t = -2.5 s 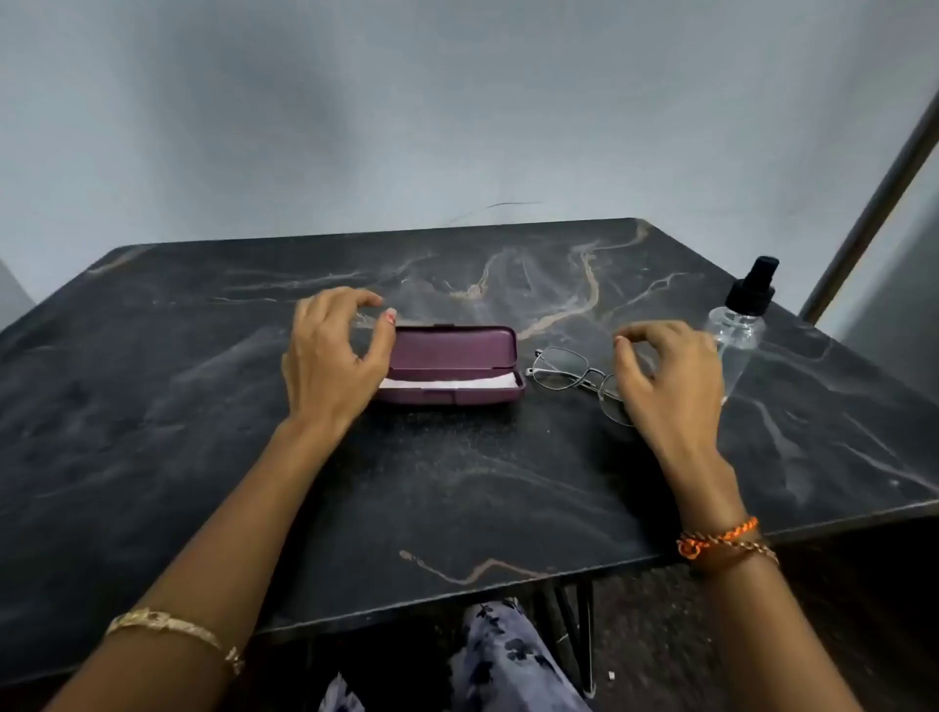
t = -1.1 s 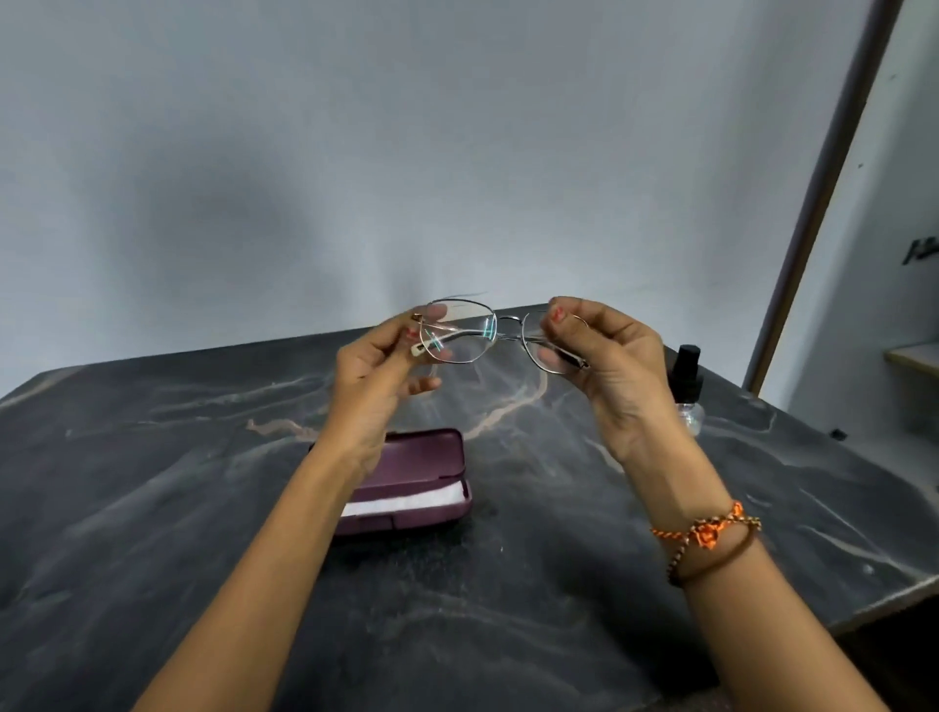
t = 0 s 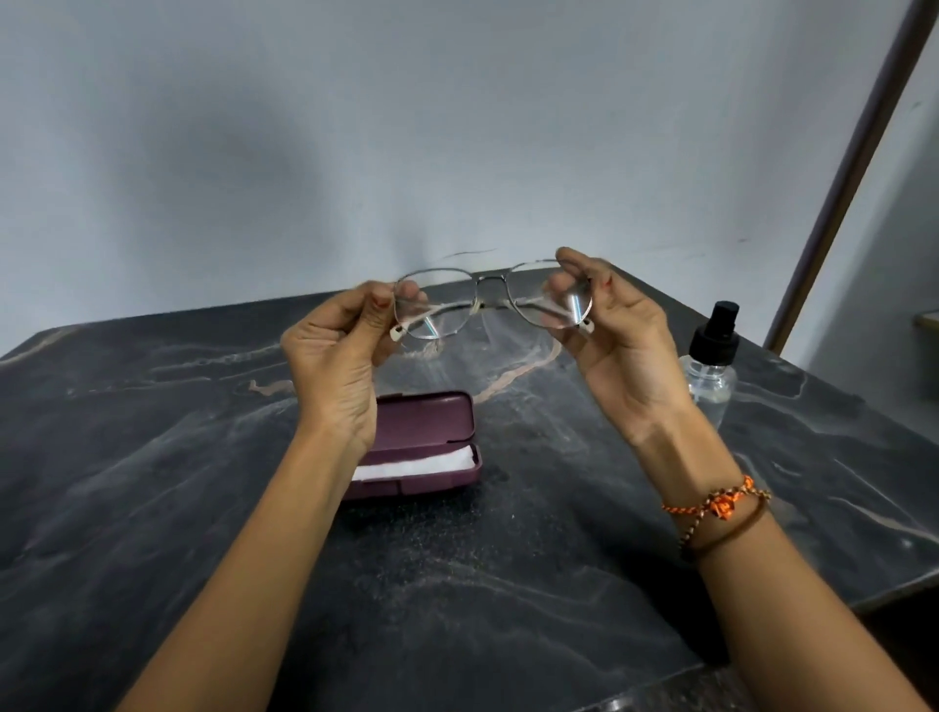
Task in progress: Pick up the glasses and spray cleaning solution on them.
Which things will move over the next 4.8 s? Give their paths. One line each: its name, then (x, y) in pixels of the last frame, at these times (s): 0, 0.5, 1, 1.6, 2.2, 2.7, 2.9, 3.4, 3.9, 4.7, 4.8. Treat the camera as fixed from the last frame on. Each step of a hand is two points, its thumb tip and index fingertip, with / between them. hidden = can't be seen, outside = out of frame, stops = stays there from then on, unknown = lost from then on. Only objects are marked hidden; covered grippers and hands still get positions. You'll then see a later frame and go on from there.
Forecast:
metal-framed eyeglasses: (493, 297) (493, 291) (500, 304) (533, 269) (618, 264) (612, 283) (599, 275) (592, 290) (591, 291) (575, 281) (573, 279)
clear spray bottle with black nozzle: (710, 376) (710, 376) (710, 376) (710, 376) (710, 376) (684, 393) (647, 369) (622, 369) (621, 369) (664, 360) (666, 358)
left hand: (394, 286)/(403, 282) (383, 272)/(391, 269) (412, 302)/(420, 305) (442, 275)/(442, 249) (533, 279)/(533, 249) (535, 297)/(526, 268) (522, 290)/(514, 263) (526, 301)/(526, 277) (525, 303)/(524, 283) (500, 299)/(493, 271) (498, 297)/(490, 271)
right hand: (586, 279)/(555, 257) (585, 271)/(559, 267) (593, 273)/(569, 250) (682, 241)/(696, 183) (648, 374)/(717, 300) (639, 390)/(687, 294) (612, 370)/(644, 271) (586, 366)/(619, 270) (586, 366)/(614, 274) (638, 354)/(674, 268) (639, 355)/(685, 260)

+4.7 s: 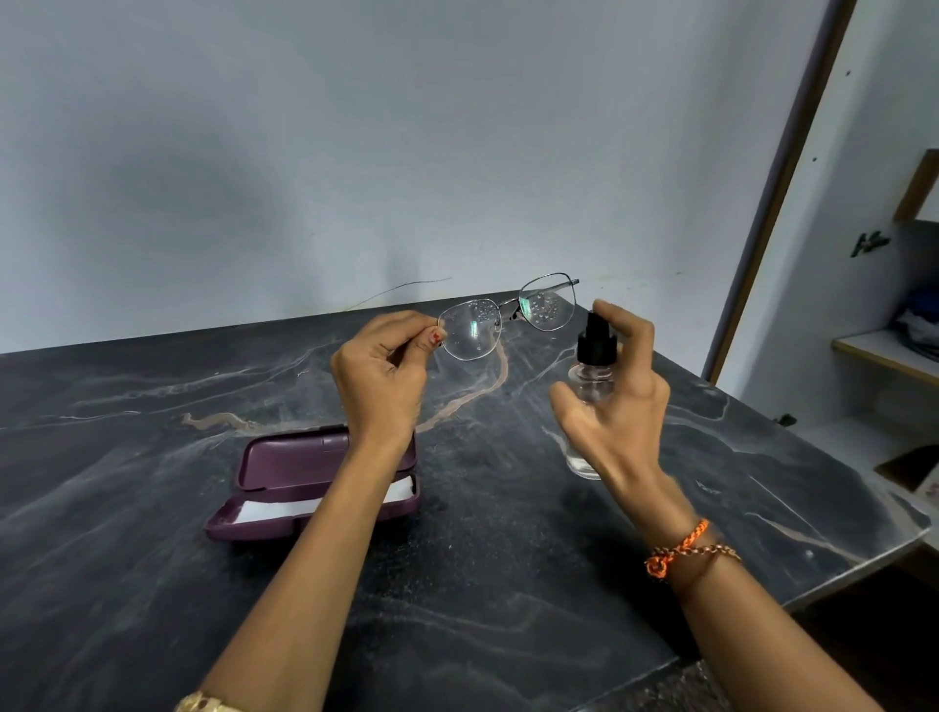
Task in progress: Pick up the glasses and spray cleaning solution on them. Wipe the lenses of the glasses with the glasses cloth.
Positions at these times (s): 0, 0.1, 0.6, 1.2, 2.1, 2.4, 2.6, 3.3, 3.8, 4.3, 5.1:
metal-framed eyeglasses: (509, 313) (508, 310) (492, 294) (414, 276) (262, 331) (263, 334) (264, 334) (272, 334) (276, 333) (312, 307) (387, 311)
white glasses cloth: (301, 506) (301, 506) (301, 506) (301, 506) (301, 506) (301, 506) (301, 506) (315, 504) (312, 487) (441, 361) (465, 350)
left hand: (437, 329)/(430, 302) (435, 328)/(427, 303) (419, 322)/(405, 297) (328, 302)/(305, 271) (170, 360)/(143, 333) (171, 362)/(152, 341) (172, 361)/(155, 339) (179, 359)/(166, 340) (182, 357)/(161, 337) (222, 340)/(196, 312) (313, 335)/(300, 311)
right hand: (569, 381)/(596, 302) (570, 383)/(605, 295) (565, 384)/(621, 313) (577, 364)/(612, 323) (384, 493)/(390, 474) (378, 492)/(389, 486) (384, 491)/(392, 486) (371, 458)/(391, 468) (341, 476)/(340, 435) (453, 343)/(443, 341) (502, 336)/(465, 300)

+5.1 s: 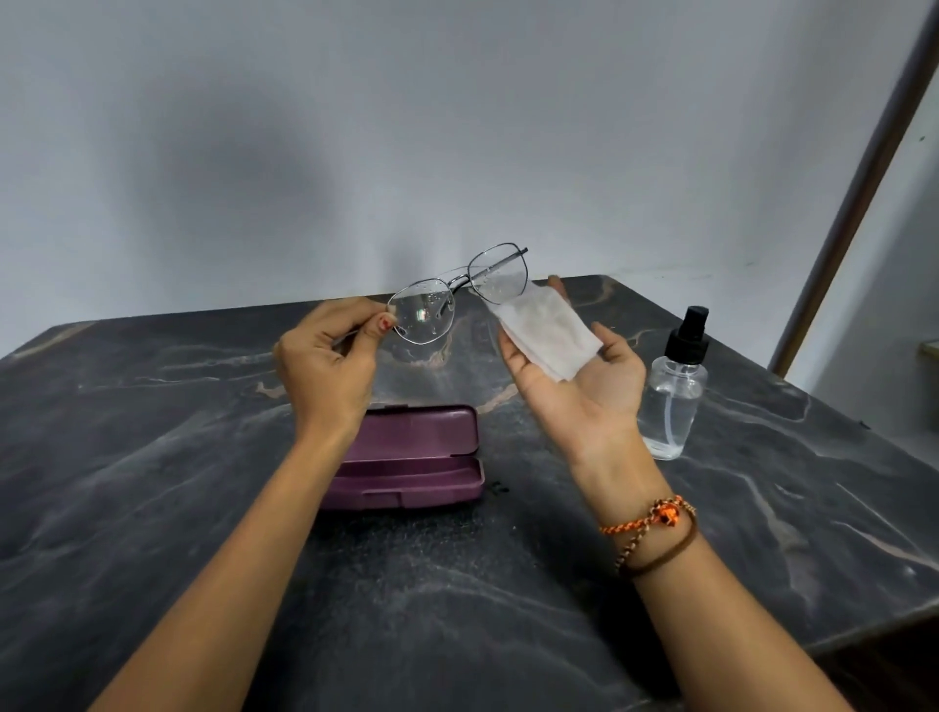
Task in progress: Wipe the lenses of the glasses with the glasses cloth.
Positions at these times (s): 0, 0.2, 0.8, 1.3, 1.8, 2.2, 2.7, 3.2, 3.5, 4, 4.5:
metal-framed eyeglasses: (461, 291) (463, 291) (489, 323) (485, 325) (497, 341) (459, 296) (449, 285) (459, 293) (455, 291) (453, 313) (467, 320)
white glasses cloth: (546, 332) (539, 329) (538, 338) (559, 326) (536, 390) (550, 401) (581, 380) (558, 406) (529, 383) (538, 353) (540, 329)
left hand: (389, 311)/(378, 287) (391, 316)/(383, 290) (419, 335)/(416, 305) (411, 337)/(415, 324) (420, 341)/(424, 330) (381, 315)/(372, 286) (371, 305)/(365, 281) (379, 313)/(370, 288) (374, 310)/(364, 283) (376, 320)/(377, 305) (390, 330)/(397, 317)
right hand: (577, 320)/(540, 282) (554, 325)/(525, 290) (532, 314)/(530, 317) (570, 297)/(537, 306) (555, 305)/(534, 327) (513, 325)/(507, 301) (592, 327)/(529, 328) (545, 379)/(535, 361) (517, 349)/(516, 365) (557, 374)/(515, 337) (512, 336)/(514, 321)

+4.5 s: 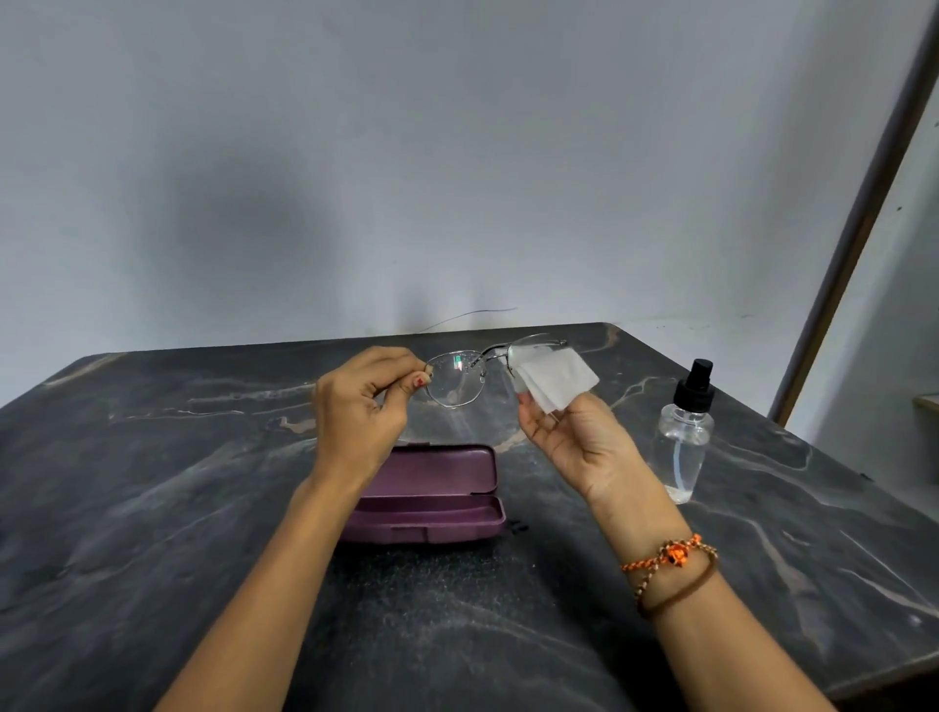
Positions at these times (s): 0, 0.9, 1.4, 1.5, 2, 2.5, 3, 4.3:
metal-framed eyeglasses: (491, 366) (509, 375) (504, 370) (505, 369) (519, 355) (528, 366) (538, 366) (535, 372)
white glasses cloth: (553, 374) (545, 352) (545, 359) (545, 357) (560, 350) (566, 353) (578, 354) (574, 352)
left hand: (421, 373)/(428, 361) (448, 383)/(451, 374) (441, 379)/(444, 362) (443, 375)/(446, 360) (454, 360)/(456, 333) (458, 372)/(458, 355) (469, 378)/(475, 358) (467, 382)/(472, 363)
right hand: (531, 381)/(533, 368) (548, 344)/(551, 341) (539, 349)/(554, 328) (544, 348)/(556, 332) (561, 342)/(571, 329) (569, 343)/(574, 334) (575, 346)/(581, 328) (572, 345)/(581, 339)

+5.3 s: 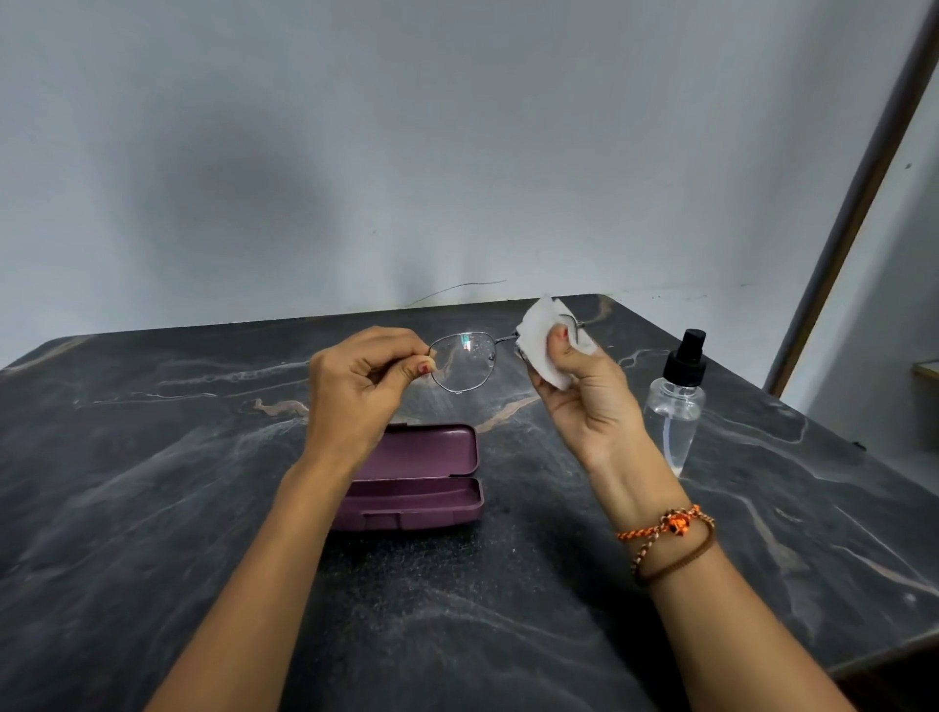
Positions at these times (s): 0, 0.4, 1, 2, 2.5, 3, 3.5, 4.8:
metal-framed eyeglasses: (503, 348) (493, 351) (470, 302) (465, 301) (487, 309) (516, 330) (518, 329) (527, 325)
white glasses cloth: (549, 339) (533, 352) (558, 338) (492, 361) (487, 364) (492, 359) (497, 362) (506, 359)
left hand: (429, 359)/(429, 336) (424, 355)/(429, 332) (396, 325)/(391, 306) (395, 325)/(392, 301) (417, 333)/(413, 308) (449, 352)/(447, 328) (458, 353)/(459, 328) (463, 365)/(467, 352)
right hand: (545, 325)/(546, 316) (527, 339)/(536, 323) (564, 321)/(550, 325) (503, 343)/(508, 339) (491, 347)/(486, 341) (503, 341)/(521, 364) (508, 346)/(496, 352) (492, 348)/(498, 341)

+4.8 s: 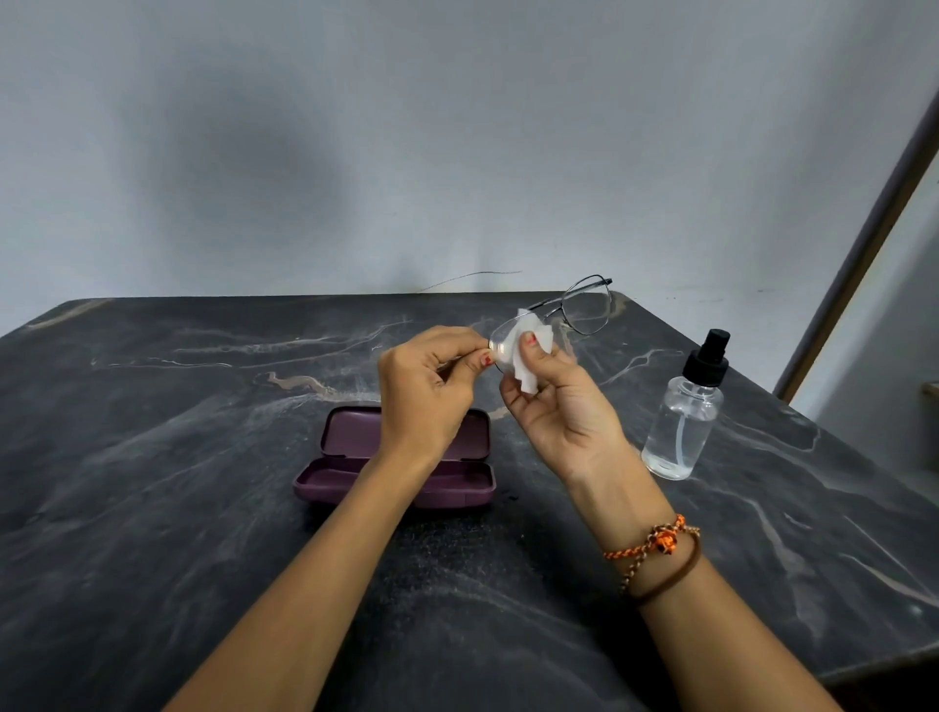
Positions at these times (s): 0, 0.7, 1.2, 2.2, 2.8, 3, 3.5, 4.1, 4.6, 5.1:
metal-framed eyeglasses: (550, 314) (550, 324) (550, 317) (540, 303) (534, 318) (535, 303) (548, 298) (531, 290) (550, 307) (551, 319)
white glasses cloth: (527, 346) (516, 360) (516, 358) (521, 343) (529, 370) (571, 322) (497, 330) (487, 326) (520, 341) (523, 350)
left hand: (483, 350)/(488, 337) (482, 348)/(487, 335) (484, 346)/(485, 333) (479, 348)/(484, 338) (470, 346)/(476, 335) (470, 341)/(477, 325) (470, 334)/(473, 304) (461, 325)/(456, 293) (475, 337)/(479, 315) (471, 352)/(479, 346)
right hand: (513, 335)/(521, 328) (520, 324)/(506, 341) (521, 324)/(503, 335) (507, 343)/(510, 328) (525, 343)/(526, 345) (554, 311)/(569, 287) (497, 359)/(486, 304) (497, 366)/(478, 308) (544, 328)/(522, 315) (569, 317)/(522, 323)

